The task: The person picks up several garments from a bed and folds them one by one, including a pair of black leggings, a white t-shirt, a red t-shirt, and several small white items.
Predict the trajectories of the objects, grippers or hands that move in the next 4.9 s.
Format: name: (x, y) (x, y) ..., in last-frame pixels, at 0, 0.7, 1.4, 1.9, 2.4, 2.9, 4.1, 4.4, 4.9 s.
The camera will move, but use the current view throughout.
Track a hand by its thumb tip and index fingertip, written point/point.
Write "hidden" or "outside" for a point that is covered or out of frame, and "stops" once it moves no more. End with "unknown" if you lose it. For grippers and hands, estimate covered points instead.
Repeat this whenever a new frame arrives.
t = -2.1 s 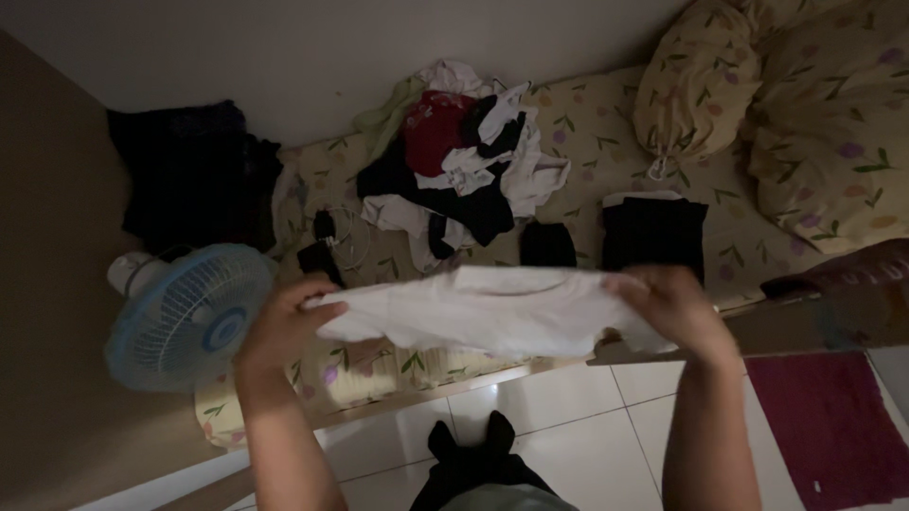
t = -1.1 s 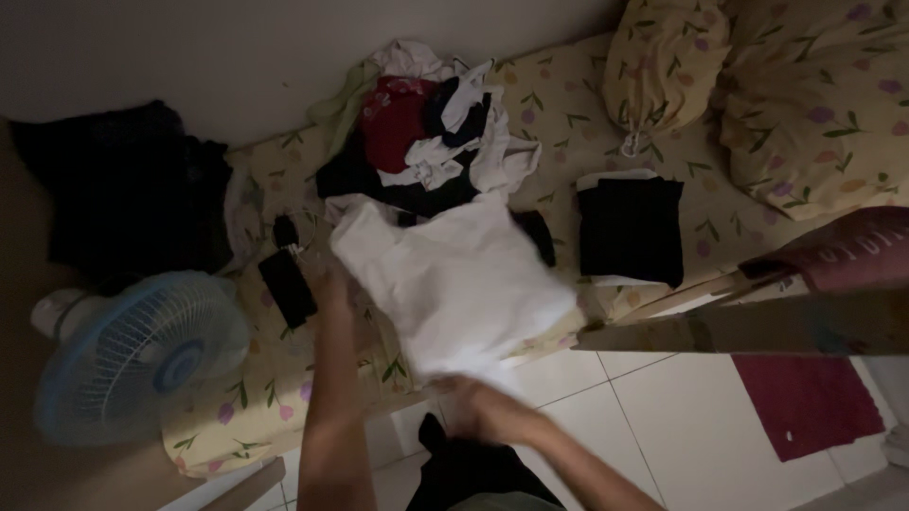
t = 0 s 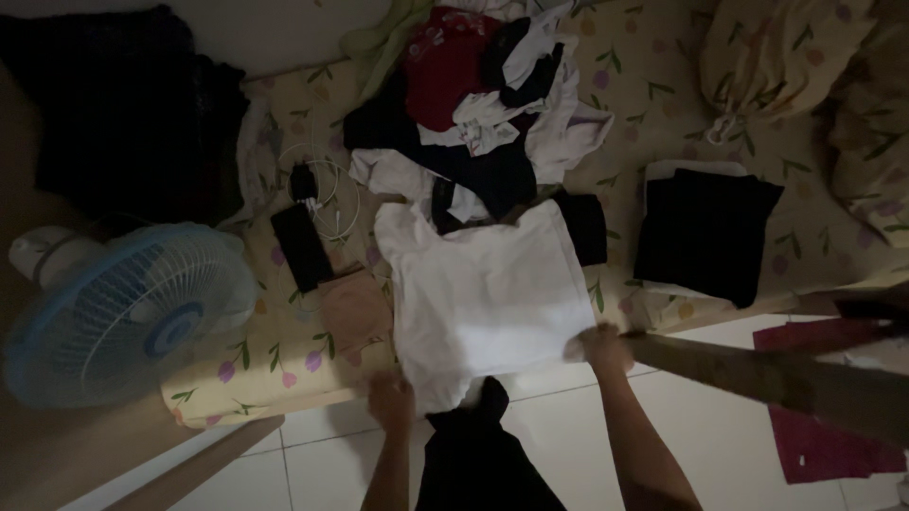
white t-shirt with red vehicle print: (486, 301) (479, 303) (481, 309) (471, 297) (477, 295) (477, 298) (472, 283) (473, 288) (473, 302)
left hand: (406, 377)/(397, 374) (382, 299)/(362, 292) (374, 232)/(371, 224) (371, 243)/(379, 236) (364, 236)/(360, 233) (383, 311)/(368, 295) (396, 351)/(385, 352) (389, 354)/(385, 358) (458, 389)/(446, 361)
right hand: (583, 325)/(605, 320) (551, 219)/(563, 220) (450, 219)/(442, 205) (418, 215)/(413, 215) (410, 217)/(409, 205) (579, 240)/(588, 220) (578, 293)/(586, 285) (578, 293)/(587, 286) (499, 363)/(501, 330)

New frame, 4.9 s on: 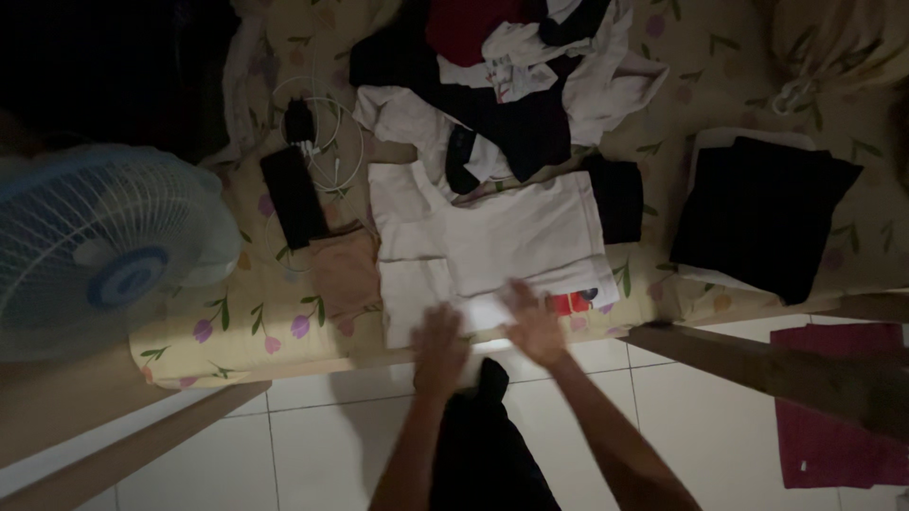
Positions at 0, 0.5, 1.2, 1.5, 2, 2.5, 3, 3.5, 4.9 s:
white t-shirt with red vehicle print: (486, 255) (491, 253) (493, 252) (492, 253) (492, 269) (503, 287) (504, 288) (492, 292) (508, 282)
left hand: (463, 346)/(452, 315) (426, 332)/(423, 317) (406, 308)/(401, 318) (396, 312)/(387, 297) (395, 212)/(380, 204) (393, 292)/(393, 268) (395, 272)/(392, 254) (384, 275)/(380, 262) (382, 274)/(384, 266)
right hand: (508, 323)/(513, 288) (434, 282)/(435, 240) (475, 316)/(454, 309) (470, 321)/(458, 291) (544, 209)/(546, 180) (589, 256)/(577, 243) (597, 230)/(602, 214) (566, 240)/(570, 230) (431, 309)/(424, 274)

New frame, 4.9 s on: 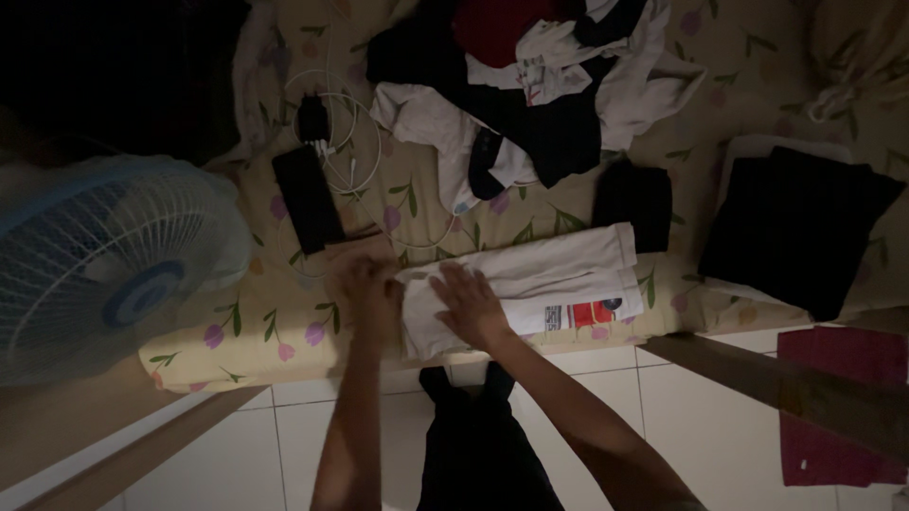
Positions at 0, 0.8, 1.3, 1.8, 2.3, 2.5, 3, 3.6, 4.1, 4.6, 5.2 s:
white t-shirt with red vehicle print: (520, 288) (515, 291) (504, 292) (451, 300) (453, 298) (449, 300) (471, 282) (469, 270) (476, 270) (487, 273) (484, 271)
small folded beige garment: (355, 255) (355, 255) (355, 255) (355, 255) (355, 255) (355, 255) (355, 255) (355, 255) (355, 255) (355, 255) (345, 288)
left hand: (389, 277)/(391, 269) (477, 318)/(461, 283) (539, 318)/(530, 280) (410, 302)/(409, 291) (412, 318)/(403, 310) (428, 330)/(429, 324) (431, 282)/(436, 278) (442, 295)/(432, 297) (441, 302)/(434, 302) (439, 299)/(424, 297) (375, 306)/(349, 301)
right hand: (439, 315)/(433, 278) (612, 265)/(645, 271) (608, 266)/(606, 272) (440, 334)/(433, 308) (512, 253)/(519, 232) (492, 304)/(506, 280) (506, 346)/(475, 330) (493, 248)/(514, 237) (517, 264)/(525, 271) (497, 290)/(520, 284) (497, 289)/(498, 281)

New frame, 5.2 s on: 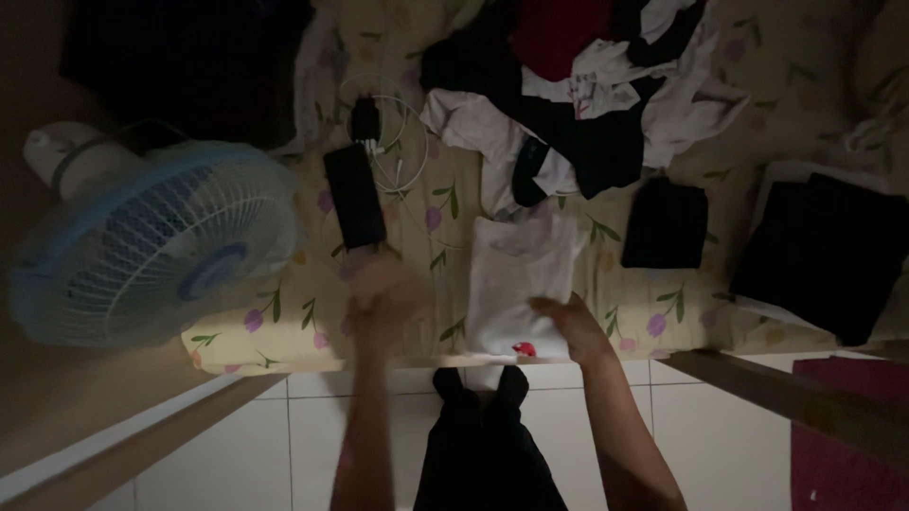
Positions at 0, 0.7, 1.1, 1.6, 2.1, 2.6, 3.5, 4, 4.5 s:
white t-shirt with red vehicle print: (521, 284) (400, 279) stops
red t-shirt: (560, 35) (560, 35) (560, 35) (560, 35) (560, 35) outside (583, 262) (523, 266) (536, 269)
small folded beige garment: (389, 291) (381, 339) (608, 273) (687, 222) (720, 241) (729, 238) (716, 244) stops
small folded black garment: (665, 224) (665, 224) (665, 224) (641, 215) (684, 229) (694, 228) (676, 225) stops
left hand: (410, 312)/(385, 305) (368, 355)/(365, 344) (595, 287)/(586, 268) (654, 244)/(629, 224) (650, 164)/(639, 136) (559, 34)/(562, 43) (492, 380)/(489, 347) (445, 366)/(425, 355) (448, 354)/(450, 357)
right hand: (535, 302)/(534, 295) (503, 266)/(507, 258) (621, 285)/(614, 292) (677, 231)/(701, 225) (707, 241)/(738, 230) (720, 229)/(767, 210) (597, 145)/(604, 86) (617, 308)/(637, 309) (667, 297)/(668, 294)

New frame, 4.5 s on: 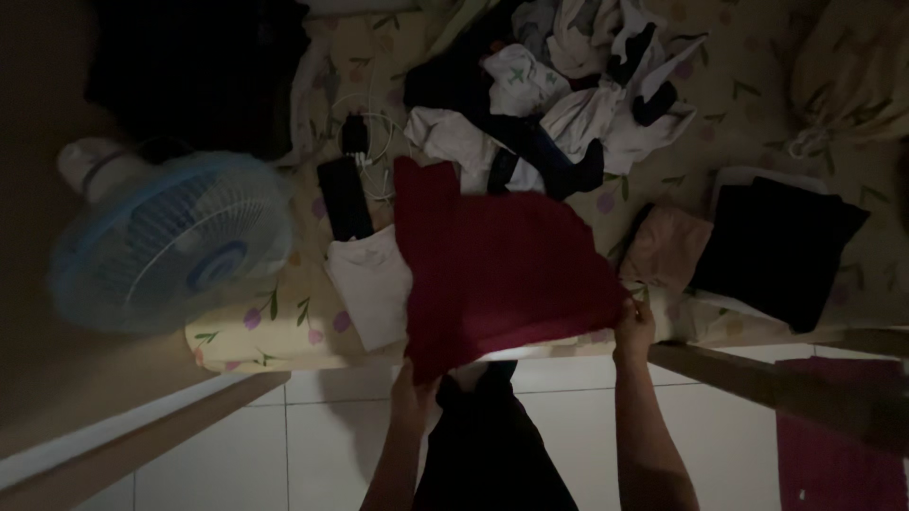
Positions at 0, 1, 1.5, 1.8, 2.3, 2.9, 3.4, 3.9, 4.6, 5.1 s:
red t-shirt: (504, 273) (497, 252) (494, 249) (494, 258) (496, 266) (503, 236) (482, 295) (518, 259) (496, 296) (490, 273)
left hand: (421, 355)/(424, 359) (429, 320)/(426, 305) (438, 326)/(419, 310) (413, 357)/(409, 339) (399, 379)/(397, 365) (275, 291)/(259, 257) (211, 256)/(221, 238) (344, 384)/(358, 384) (398, 408)/(406, 409) (402, 297)/(383, 291)
right hand: (627, 299)/(629, 297) (471, 310)/(478, 285) (464, 323)/(451, 303) (467, 355)/(447, 323) (579, 321)/(592, 329) (752, 244)/(760, 219) (737, 260)/(743, 233) (696, 316)/(702, 304) (602, 369)/(606, 354) (604, 304)/(606, 294)

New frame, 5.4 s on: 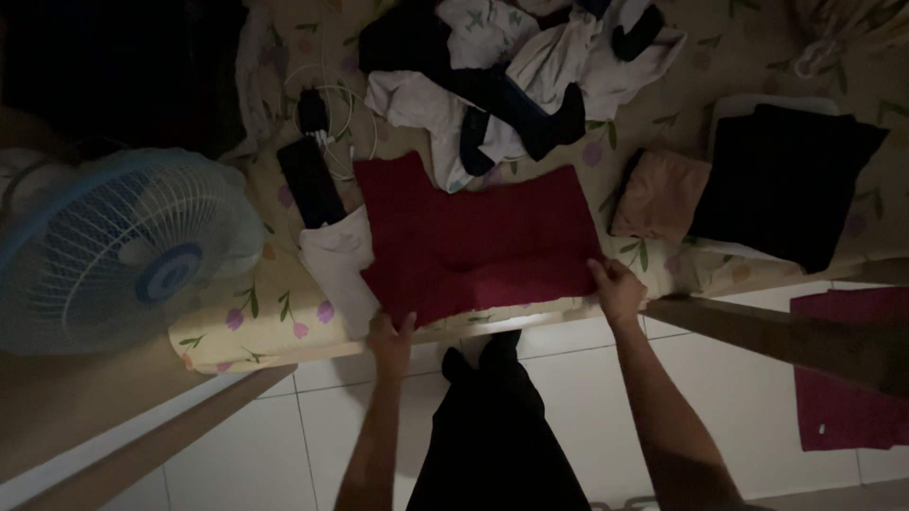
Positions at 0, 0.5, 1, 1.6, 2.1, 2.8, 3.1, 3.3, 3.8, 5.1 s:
red t-shirt: (480, 241) (483, 246) (483, 252) (490, 252) (491, 253) (488, 259) (491, 257) (490, 254) (490, 261) (503, 278)
left hand: (416, 316)/(396, 316) (405, 321)/(387, 318) (395, 312)/(381, 308) (388, 277)/(382, 270) (402, 295)/(384, 274) (375, 280)/(379, 279) (390, 206)/(364, 187) (375, 208)/(368, 194) (372, 219)/(371, 201) (406, 294)/(411, 294)
right hand: (593, 265)/(605, 263) (602, 271)/(612, 268) (595, 271)/(607, 267) (433, 284)/(428, 258) (444, 282)/(448, 257) (508, 282)/(493, 265) (552, 197)/(546, 169) (572, 183)/(573, 165) (571, 207)/(571, 190) (472, 331)/(461, 317)

